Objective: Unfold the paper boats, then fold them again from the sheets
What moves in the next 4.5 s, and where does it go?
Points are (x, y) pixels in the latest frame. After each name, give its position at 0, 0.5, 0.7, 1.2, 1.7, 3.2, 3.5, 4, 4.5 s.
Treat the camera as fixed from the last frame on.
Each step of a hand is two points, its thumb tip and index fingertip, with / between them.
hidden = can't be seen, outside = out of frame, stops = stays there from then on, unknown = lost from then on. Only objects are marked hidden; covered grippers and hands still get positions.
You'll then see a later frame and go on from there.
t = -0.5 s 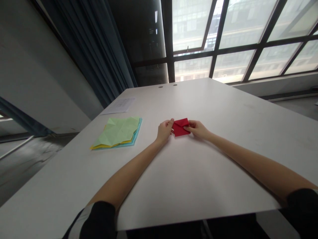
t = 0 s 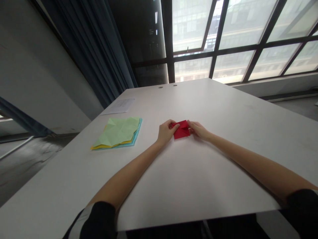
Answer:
left hand: (179, 125)/(177, 126) (175, 128)/(175, 130) (178, 130)/(177, 128) (175, 130)/(178, 130) (178, 138)/(178, 133) (177, 132)/(178, 132) (174, 133)/(178, 133) (172, 130)/(174, 132) (168, 131)/(177, 128)
right hand: (186, 123)/(183, 129) (186, 123)/(185, 122) (186, 126)/(184, 127) (189, 130)/(181, 129) (187, 134)/(181, 133) (186, 130)/(181, 130) (188, 131)/(183, 132) (188, 133)/(182, 132) (186, 133)/(180, 131)

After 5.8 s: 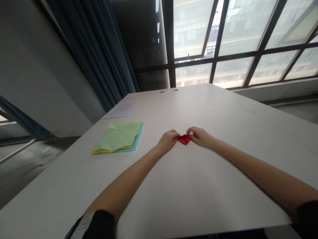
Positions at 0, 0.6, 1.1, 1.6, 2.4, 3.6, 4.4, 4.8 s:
red paper boat: (184, 139) (186, 139) (186, 139) (185, 138) (182, 132) (182, 133) (184, 137) (184, 138)
left hand: (177, 137)/(182, 138) (185, 142)/(185, 143) (186, 141)/(178, 140) (181, 137)/(175, 134) (184, 132)/(181, 133) (181, 132)/(178, 131) (178, 138)/(184, 136) unknown
right hand: (191, 137)/(188, 136) (189, 138)/(188, 139) (189, 139)/(191, 138) (189, 137)/(188, 136) (183, 138)/(183, 134) (184, 136)/(182, 131) (191, 137)/(185, 135) (187, 137)/(185, 138)

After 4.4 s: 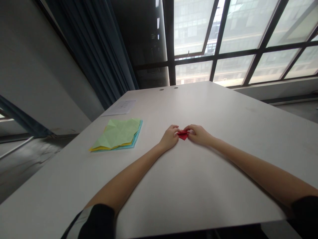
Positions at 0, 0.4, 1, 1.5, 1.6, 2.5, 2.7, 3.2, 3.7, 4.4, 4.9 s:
red paper boat: (183, 134) (183, 135) (182, 132) (185, 134) (185, 134) (183, 125) (181, 126) (183, 133) (186, 131) (191, 129) (185, 123)
right hand: (190, 134)/(183, 132) (186, 134)/(184, 135) (186, 133)/(184, 130) (186, 127)/(185, 128) (186, 128)/(185, 128) (186, 125)/(187, 126) (184, 126)/(185, 128) (185, 124)/(185, 125) (184, 126)/(187, 129) (190, 119)/(191, 123) (188, 124)/(187, 122)

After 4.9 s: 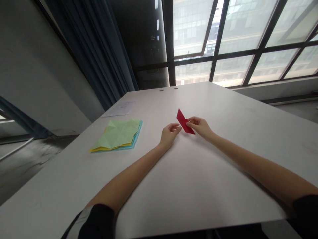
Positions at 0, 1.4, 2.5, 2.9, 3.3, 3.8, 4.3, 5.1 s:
red paper boat: (184, 123) (186, 136) (189, 130) (205, 113) (211, 111) stops
left hand: (181, 127)/(179, 126) (184, 136)/(184, 133) (187, 140)/(181, 126) (187, 142)/(179, 130) (187, 141)/(179, 129) unknown
right hand: (187, 124)/(187, 122) (189, 139)/(188, 137) (193, 128)/(191, 128) (208, 111)/(207, 112) (214, 109)/(213, 110) (214, 110)/(214, 109) (202, 106)/(200, 106) (189, 139)/(183, 129)

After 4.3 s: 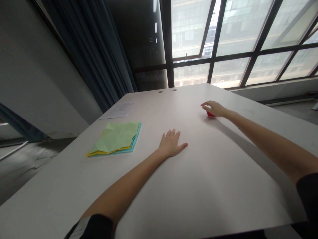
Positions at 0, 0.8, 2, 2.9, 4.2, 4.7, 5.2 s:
light green paper sheet: (116, 137) (116, 137) (118, 135) (177, 134) (187, 136) (186, 133) (189, 138)
right hand: (203, 108)/(201, 107) (191, 142)/(185, 131) (191, 141)/(185, 131) (193, 133)/(192, 133) (198, 135)/(198, 123) (199, 132)/(198, 122) (201, 130)/(198, 130)

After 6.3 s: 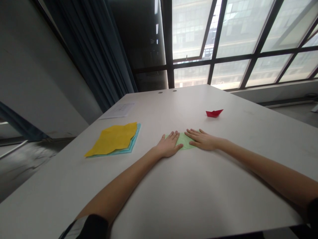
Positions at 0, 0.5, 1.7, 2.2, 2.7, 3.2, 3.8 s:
left hand: (183, 145)/(181, 134) (177, 148)/(171, 132) (163, 121)/(164, 124) (163, 123)/(161, 128) (166, 135)/(162, 125) (165, 136)/(160, 118) (161, 134)/(167, 134)
right hand: (190, 143)/(184, 133) (198, 152)/(188, 131) (190, 132)/(188, 133) (197, 124)/(196, 128) (197, 133)/(200, 132) (197, 134)/(196, 130) (202, 131)/(196, 132)

